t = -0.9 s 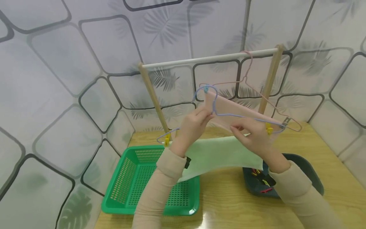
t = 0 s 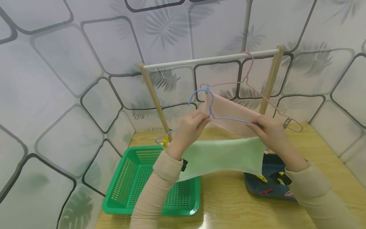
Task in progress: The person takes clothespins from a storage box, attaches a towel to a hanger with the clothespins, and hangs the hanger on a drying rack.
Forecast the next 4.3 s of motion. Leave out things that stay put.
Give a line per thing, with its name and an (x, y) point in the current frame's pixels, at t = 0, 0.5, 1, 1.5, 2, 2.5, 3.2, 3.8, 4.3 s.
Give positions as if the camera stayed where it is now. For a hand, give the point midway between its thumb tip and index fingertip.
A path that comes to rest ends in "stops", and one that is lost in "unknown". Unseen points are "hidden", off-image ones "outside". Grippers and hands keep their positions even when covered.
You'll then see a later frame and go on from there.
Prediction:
blue wire hanger: (213, 118) (217, 115) (213, 112) (212, 113) (216, 114) (215, 114) (217, 101) (213, 87) (213, 82)
light green towel: (217, 156) (219, 157) (215, 155) (214, 156) (217, 157) (218, 157) (220, 150) (220, 141) (219, 136)
yellow clothespin: (165, 142) (165, 137) (162, 136) (161, 136) (164, 137) (165, 136) hidden hidden (163, 112)
left hand: (209, 121) (200, 122) (195, 119) (194, 119) (197, 121) (197, 120) (192, 109) (190, 97) (191, 91)
right hand: (249, 126) (253, 124) (259, 133) (260, 135) (256, 128) (257, 125) (260, 114) (257, 100) (255, 92)

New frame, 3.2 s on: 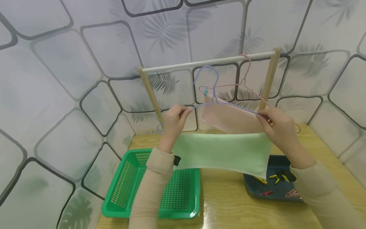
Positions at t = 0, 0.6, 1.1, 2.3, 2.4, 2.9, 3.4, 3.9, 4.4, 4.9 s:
blue wire hanger: (214, 102) (211, 89) (211, 84) (208, 79) (208, 79) (204, 90) (201, 92) stops
light green towel: (218, 151) (218, 143) (218, 137) (215, 133) (215, 133) (211, 135) (210, 137) (208, 136) stops
yellow clothespin: hidden hidden hidden hidden hidden (254, 126) (245, 131) (235, 134) (232, 135) (232, 136)
left hand: (190, 111) (189, 99) (189, 93) (188, 89) (188, 90) (187, 97) (187, 97) (188, 94) stops
right hand: (258, 115) (255, 102) (252, 94) (247, 88) (247, 90) (239, 103) (233, 109) (227, 114) (224, 117) (224, 118)

